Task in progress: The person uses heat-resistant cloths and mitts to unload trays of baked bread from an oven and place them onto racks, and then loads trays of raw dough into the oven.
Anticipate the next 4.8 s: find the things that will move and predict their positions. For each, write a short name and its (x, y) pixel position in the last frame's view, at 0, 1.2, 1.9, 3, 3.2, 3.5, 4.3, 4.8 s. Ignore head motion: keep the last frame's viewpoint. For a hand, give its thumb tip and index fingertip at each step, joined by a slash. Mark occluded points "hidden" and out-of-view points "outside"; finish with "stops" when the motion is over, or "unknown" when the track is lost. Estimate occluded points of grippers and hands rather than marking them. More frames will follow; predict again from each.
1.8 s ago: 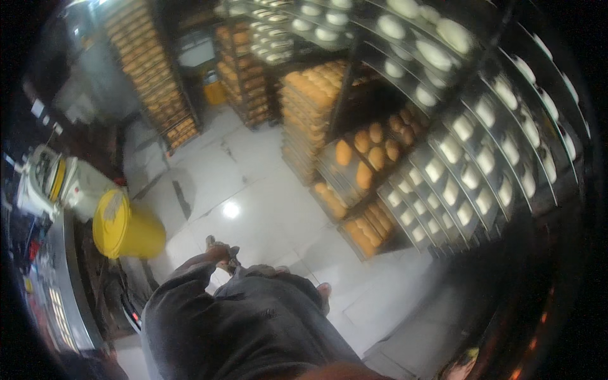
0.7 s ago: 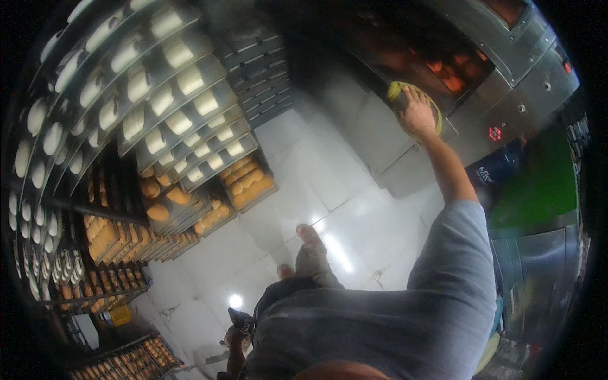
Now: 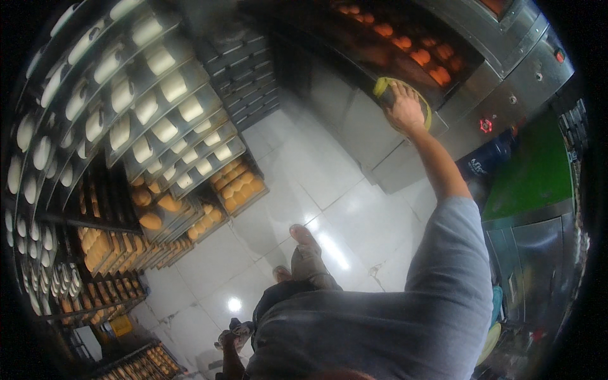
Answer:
brown burlap cloth: (236, 333) (269, 216) (317, 164) hidden hidden hidden (344, 100) (333, 75)
dark oven mitt with yellow trim: (401, 103) (405, 101) (398, 102) (508, 73) (546, 71) (538, 61) (548, 86) (547, 88)
left hand: (236, 332)/(227, 333) (250, 210)/(269, 195) (299, 160)/(313, 159) unknown
right hand: (388, 106)/(395, 82) (397, 102)/(396, 79) (387, 112)/(396, 82) (512, 79)/(517, 69) (545, 71)/(551, 65) (540, 70)/(546, 66) (552, 81)/(557, 72) (550, 84)/(556, 74)

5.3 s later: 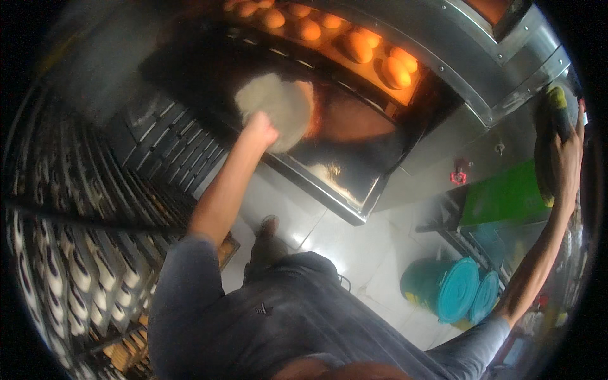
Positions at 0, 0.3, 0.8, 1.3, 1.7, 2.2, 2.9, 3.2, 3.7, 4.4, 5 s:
brown burlap cloth: (275, 107) (338, 75) (334, 77) (245, 167) (269, 294) (284, 358) outside (215, 362) (187, 320) (201, 141) (287, 64)
dark oven mitt with yellow trim: (553, 133) (464, 178) (384, 135) (365, 219) (373, 294) (351, 342) (241, 346) (217, 339) (270, 321) (309, 207) (305, 100)
metal tray of six oval loaves: (379, 60) (372, 65) (372, 64) (317, 125) (282, 256) (258, 334) (182, 363) (165, 349) (152, 339) stops
left hand: (274, 96)/(285, 92) (339, 55)/(338, 53) (328, 57)/(331, 57) (233, 157)/(244, 149) (257, 296)/(264, 288) (287, 365)/(290, 360) (238, 377)/(234, 377) (209, 355)/(207, 352) (181, 323)/(186, 315) (185, 138)/(200, 125) (284, 49)/(288, 46)
right hand: (560, 125)/(566, 108) (478, 170)/(481, 169) (413, 131)/(395, 122) (380, 201)/(371, 191) (371, 289)/(367, 278) (344, 345)/(346, 334) (235, 349)/(233, 339) (205, 338)/(205, 331) (264, 320)/(265, 316) (303, 219)/(318, 196) (326, 84)/(310, 84)

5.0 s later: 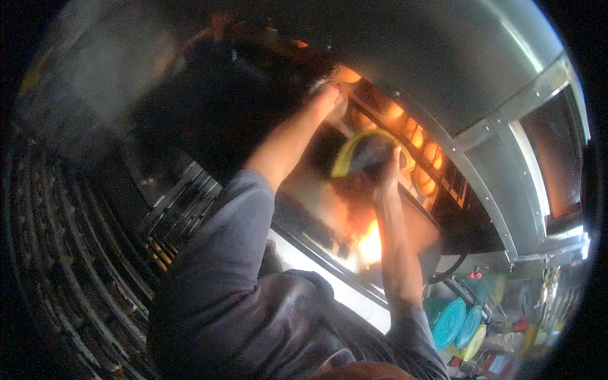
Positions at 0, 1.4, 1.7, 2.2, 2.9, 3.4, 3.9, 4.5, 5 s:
brown burlap cloth: (334, 98) (223, 174) (234, 271) (310, 346) outside outside (222, 373) (243, 363) outside
dark oven mitt with yellow trim: (371, 157) (409, 222) (408, 276) (420, 363) (425, 346) (434, 349) (427, 367) outside outside
metal tray of six rounder loaves: hidden (245, 113) (244, 217) (315, 356) outside outside outside (156, 378) (156, 378)
metal tray of six oval loaves: hidden (412, 178) (408, 232) (409, 338) (389, 315) (400, 309) (389, 335) outside outside
left hand: (334, 80)/(337, 75) (212, 169)/(215, 156) (221, 268)/(226, 256) (304, 346)/(309, 341) outside outside (217, 375)/(214, 370) (241, 374)/(241, 369) outside
right hand: (400, 146)/(376, 138) (427, 215)/(420, 204) (426, 270)/(418, 258) (432, 362)/(427, 355) (434, 347)/(426, 341) (443, 350)/(436, 344) (439, 368)/(433, 361) outside outside

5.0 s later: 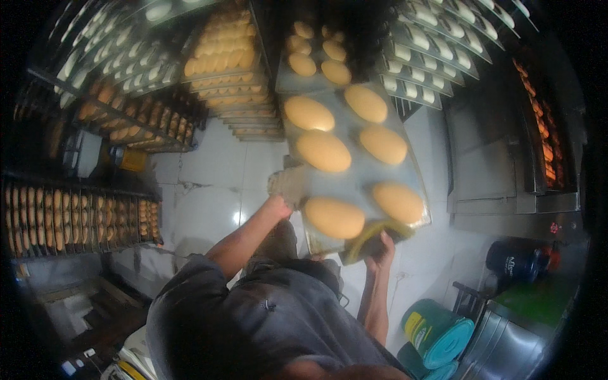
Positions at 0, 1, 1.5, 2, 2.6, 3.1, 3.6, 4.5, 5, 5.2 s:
brown burlap cloth: (288, 185) (259, 130) (303, 179) (410, 184) (447, 155) (460, 162) (459, 173) (517, 143) stops
dark oven mitt with yellow trim: (376, 240) (318, 158) (354, 145) (501, 241) hidden hidden (528, 183) stops
metal tray of six oval loaves: (350, 163) (311, 81) (325, 63) stops
left hand: (288, 181)/(297, 179) (262, 121)/(271, 119) (295, 170)/(304, 176) (416, 175)/(412, 183) (458, 155)/(449, 157) (470, 160)/(461, 161) (464, 159)/(461, 166) (522, 164)/(525, 156) (524, 158)/(527, 153) (523, 158)/(527, 152)
right hand: (385, 233)/(380, 223) (328, 143)/(321, 142) (356, 137)/(356, 136) (497, 240)/(501, 239) unknown

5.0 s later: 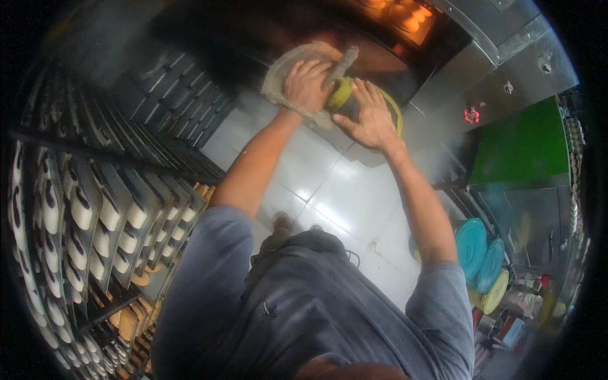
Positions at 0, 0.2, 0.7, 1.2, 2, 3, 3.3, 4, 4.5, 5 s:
brown burlap cloth: (304, 78) (304, 78) (306, 75) (304, 78) (305, 79) (328, 63) (305, 74) stops
left hand: (332, 84)/(330, 69) (332, 84)/(329, 67) (333, 84)/(331, 64) (332, 83)/(329, 68) (332, 83)/(326, 69) (350, 78)/(349, 63) (335, 86)/(333, 68) (328, 86)/(327, 65) stops
right hand: (336, 118)/(356, 83) (336, 122)/(354, 84) (346, 112)/(362, 81) (340, 121)/(351, 82) (347, 114)/(354, 84) (359, 112)/(368, 82) (346, 119)/(353, 85) stops

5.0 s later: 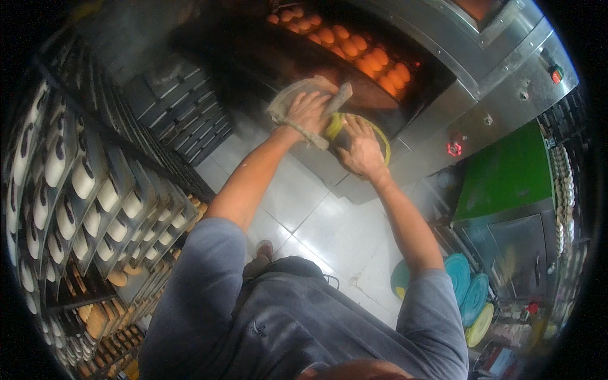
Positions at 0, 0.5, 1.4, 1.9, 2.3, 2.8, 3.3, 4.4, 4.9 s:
brown burlap cloth: (306, 107) (307, 108) (306, 107) (308, 109) (304, 106) (277, 175) (253, 181) (241, 81) (293, 30)
dark oven mitt with yellow trim: (358, 139) (358, 140) (357, 141) (359, 141) (356, 141) (416, 132) (538, 103) (542, 109) hidden
left hand: (329, 118)/(329, 100) (329, 118)/(329, 98) (328, 118)/(330, 99) (329, 117)/(329, 98) (322, 118)/(324, 101) (281, 175)/(287, 172) (243, 161)/(260, 159) (227, 64)/(244, 60) (293, 22)/(295, 23)
right hand: (340, 148)/(345, 119) (342, 148)/(344, 118) (340, 150)/(344, 119) (344, 147)/(342, 120) (337, 149)/(345, 120) (417, 141)/(424, 122) (539, 93)/(545, 81) (547, 100)/(555, 86) unknown

